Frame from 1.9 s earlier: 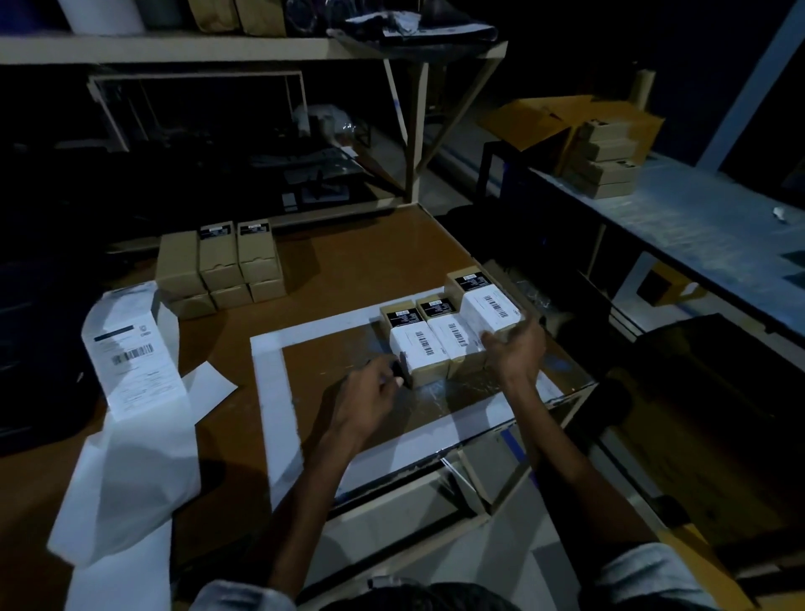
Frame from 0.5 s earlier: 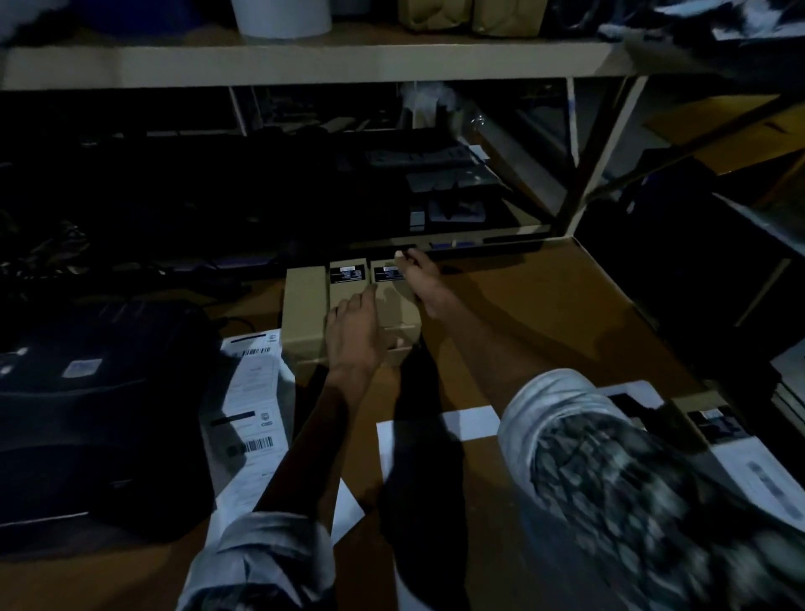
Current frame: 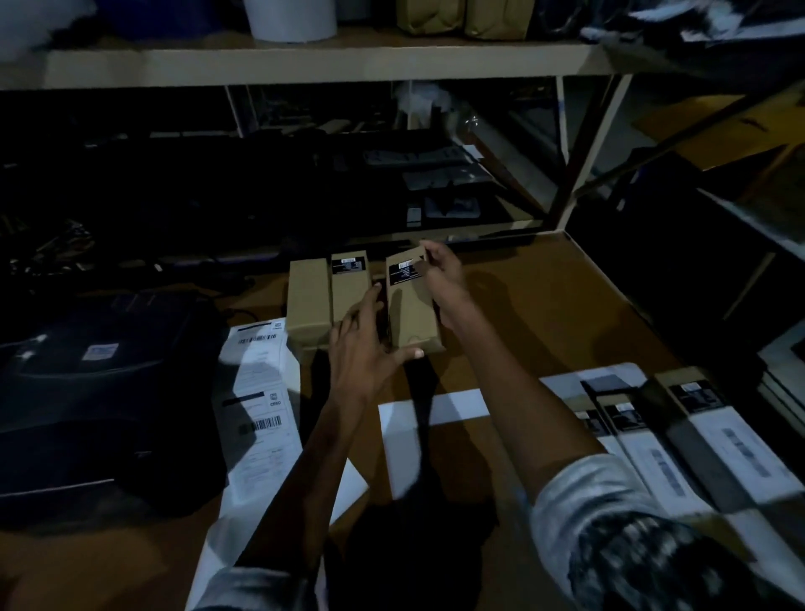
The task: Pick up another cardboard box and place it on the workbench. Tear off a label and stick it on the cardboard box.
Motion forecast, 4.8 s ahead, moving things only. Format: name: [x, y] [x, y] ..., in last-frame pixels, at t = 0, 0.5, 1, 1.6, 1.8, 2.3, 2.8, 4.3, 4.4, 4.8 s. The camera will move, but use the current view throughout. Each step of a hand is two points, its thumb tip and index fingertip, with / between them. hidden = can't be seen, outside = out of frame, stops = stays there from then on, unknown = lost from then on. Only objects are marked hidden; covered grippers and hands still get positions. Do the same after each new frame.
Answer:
small brown cardboard box with black sticker: [413, 300] [444, 488] [452, 505] [473, 492] [470, 499] [481, 497] stops
white barcode shipping label: [262, 435] [262, 435] [262, 435] [262, 435] [262, 435] [262, 435] [257, 436] [269, 484] [270, 481] [266, 477]
long white label backing strip: [255, 491] [255, 491] [255, 491] [255, 491] [255, 491] [289, 516] [312, 511] [328, 555] [328, 557] [323, 562]
left hand: [422, 349]/[374, 284] [467, 574]/[408, 462] [399, 454]/[387, 449] [425, 534]/[424, 530] [417, 538]/[425, 547] [268, 516]/[274, 520] [238, 493]/[246, 485] [291, 548]/[296, 541] [288, 542]/[296, 536] [285, 558]/[294, 547]
right hand: [417, 266]/[419, 248] [449, 434]/[443, 414] [448, 538]/[492, 482] [523, 523]/[518, 452] [524, 533]/[512, 450] [325, 520]/[329, 472] [292, 484]/[297, 477] unknown

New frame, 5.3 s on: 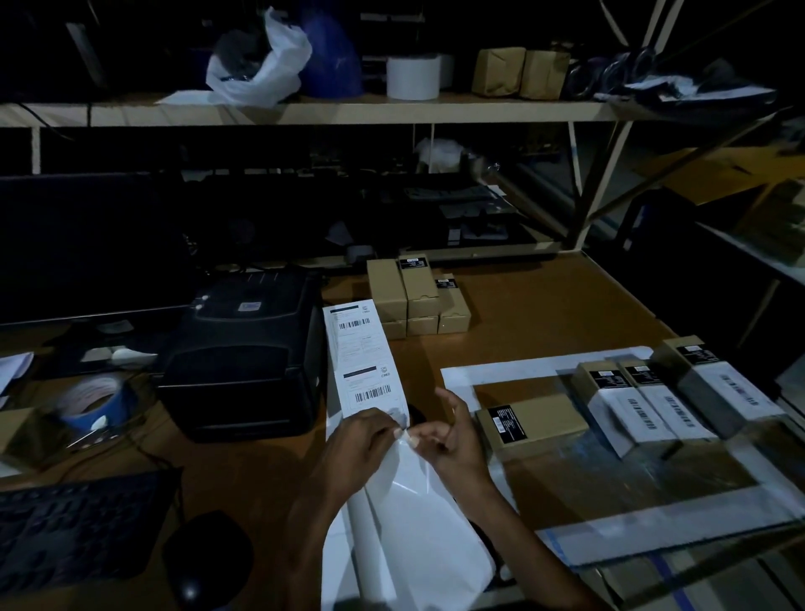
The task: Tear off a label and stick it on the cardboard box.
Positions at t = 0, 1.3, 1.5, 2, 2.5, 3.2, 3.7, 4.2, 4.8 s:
white barcode shipping label: [372, 396] [384, 392] [384, 391] [379, 384] [361, 369] [383, 329] [475, 342] [533, 432] [578, 428]
long white label backing strip: [400, 489] [403, 472] [403, 467] [371, 466] [365, 460] [371, 439] stops
left hand: [394, 428]/[400, 430] [368, 389]/[372, 396] [365, 382]/[367, 386] [363, 381]/[362, 369] [321, 325]/[322, 327] [374, 344]/[375, 339] [488, 408]/[490, 394] [528, 381]/[523, 375] [584, 374]/[580, 378]
right hand: [407, 441]/[433, 391] [432, 442]/[434, 404] [434, 437]/[411, 418] [384, 473]/[384, 416] [393, 474]/[389, 434] [429, 363]/[408, 383] [494, 376]/[487, 372] [558, 448]/[551, 445] [590, 450]/[590, 445]

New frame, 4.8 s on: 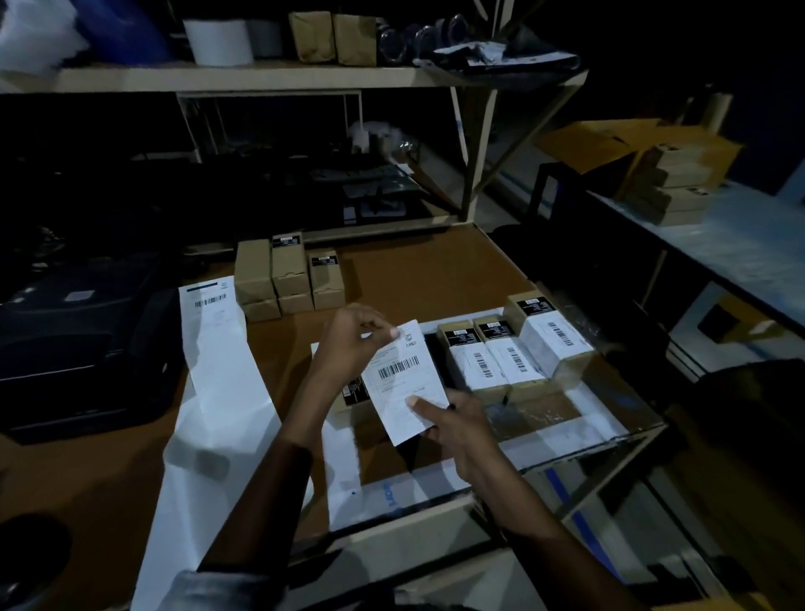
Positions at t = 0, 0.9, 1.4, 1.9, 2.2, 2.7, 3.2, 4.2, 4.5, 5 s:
left hand: [398, 329]/[396, 334] [388, 337]/[384, 340] [395, 346]/[391, 347] [398, 348]/[392, 349] [399, 348]/[393, 348] [398, 350]/[391, 351] [399, 352]/[393, 352] [389, 356]/[358, 334] [371, 367]/[338, 345] [365, 368]/[337, 345]
right hand: [409, 401]/[413, 396] [396, 395]/[409, 389] [403, 398]/[414, 393] [404, 399]/[415, 394] [404, 399]/[414, 395] [404, 400]/[414, 396] [404, 400]/[415, 395] [405, 395]/[426, 386] [399, 379]/[422, 354] [385, 373]/[397, 344]

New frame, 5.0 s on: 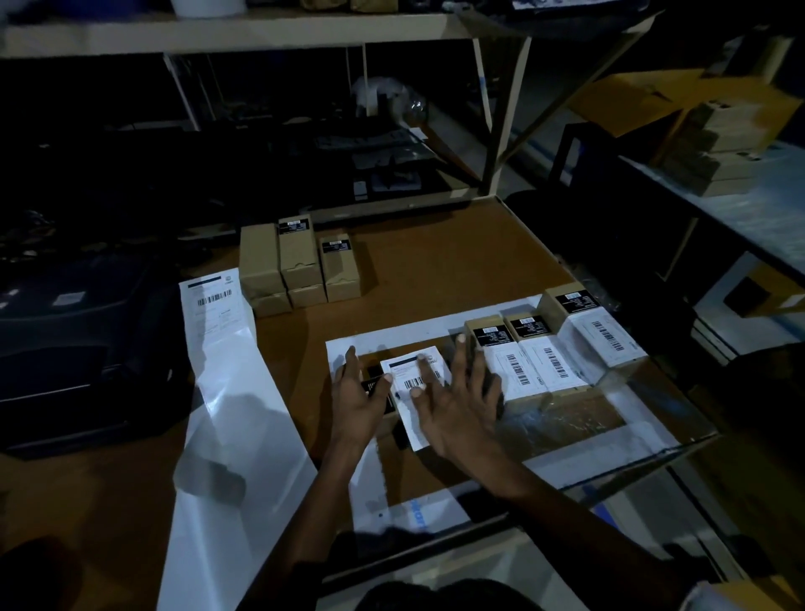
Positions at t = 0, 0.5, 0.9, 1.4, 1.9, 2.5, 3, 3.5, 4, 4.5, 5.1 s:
small brown cardboard box with black sticker: [402, 392] [402, 392] [402, 392] [402, 392] [402, 392] [402, 392] [423, 400] [419, 400] [418, 398] [409, 401] [406, 403]
left hand: [388, 375]/[356, 348] [384, 375]/[362, 349] [384, 375]/[364, 350] [383, 374]/[364, 350] [381, 372]/[362, 347] [378, 370]/[358, 345] [403, 364]/[396, 339] [406, 368]/[404, 357] [399, 367]/[396, 365] [390, 369]/[392, 374] [388, 365]/[383, 382]
right hand: [412, 385]/[423, 349] [393, 407]/[401, 366] [401, 400]/[407, 360] [420, 384]/[433, 348] [404, 392]/[418, 355] [396, 410]/[402, 370] [441, 374]/[437, 352] [430, 366]/[414, 350] [427, 364]/[422, 351] [433, 361]/[422, 357] [442, 356]/[440, 349]

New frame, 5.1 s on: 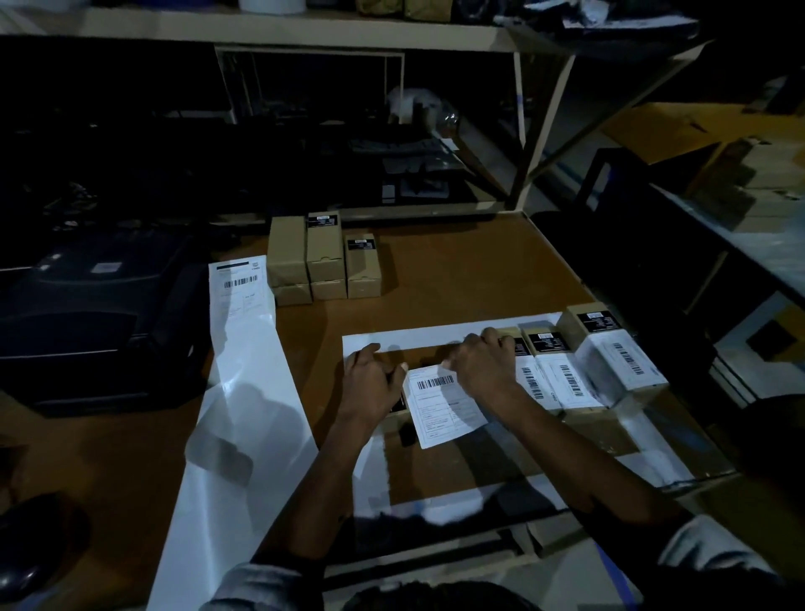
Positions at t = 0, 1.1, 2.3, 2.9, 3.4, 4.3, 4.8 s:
small brown cardboard box with black sticker: [425, 397] [422, 410] [403, 391] [405, 398] [409, 396] [409, 389] [407, 388]
white barcode shipping label: [441, 403] [435, 407] [422, 362] [420, 384] [422, 387] [419, 382] [417, 381]
left hand: [402, 365]/[396, 381] [394, 436]/[407, 396] [403, 408]/[411, 369] [401, 405]/[417, 370] [403, 405]/[407, 387] [407, 411]/[387, 373] [406, 406]/[385, 375]
right hand: [457, 362]/[455, 355] [480, 410]/[464, 365] [442, 415]/[432, 361] [444, 414]/[430, 366] [445, 412]/[436, 380] [404, 408]/[425, 364] [373, 421]/[390, 373]

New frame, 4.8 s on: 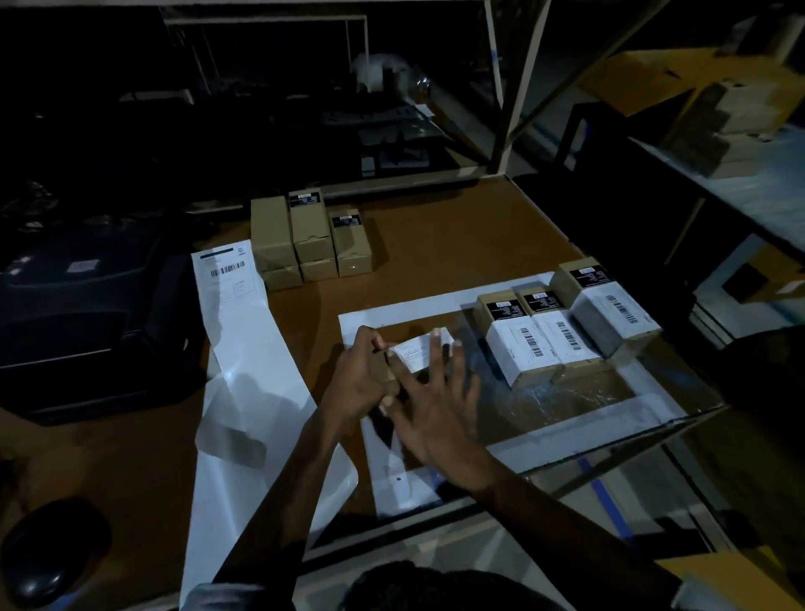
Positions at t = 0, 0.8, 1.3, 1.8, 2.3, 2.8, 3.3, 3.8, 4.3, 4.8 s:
small brown cardboard box with black sticker: [413, 358] [409, 360] [413, 358] [411, 357] [410, 359] [415, 357] [419, 375] [506, 330] [568, 309] [581, 307]
white barcode shipping label: [421, 350] [418, 351] [421, 352] [420, 349] [418, 349] [422, 351] [432, 376] [512, 342] [576, 318] [587, 319]
left hand: [412, 375]/[388, 348] [414, 379]/[389, 350] [413, 385]/[392, 348] [420, 384]/[395, 348] [407, 379]/[394, 342] [415, 385]/[390, 332] [402, 391]/[405, 346] [462, 343]/[465, 282] [540, 319]/[539, 300] [563, 315]/[551, 297]
right hand: [382, 394]/[394, 346] [396, 387]/[402, 345] [438, 377]/[445, 341] [441, 365]/[451, 331] [399, 359]/[402, 329] [422, 353]/[420, 324] [453, 370]/[477, 335] [517, 364]/[551, 336] [571, 345]/[606, 330] [581, 354]/[599, 338]

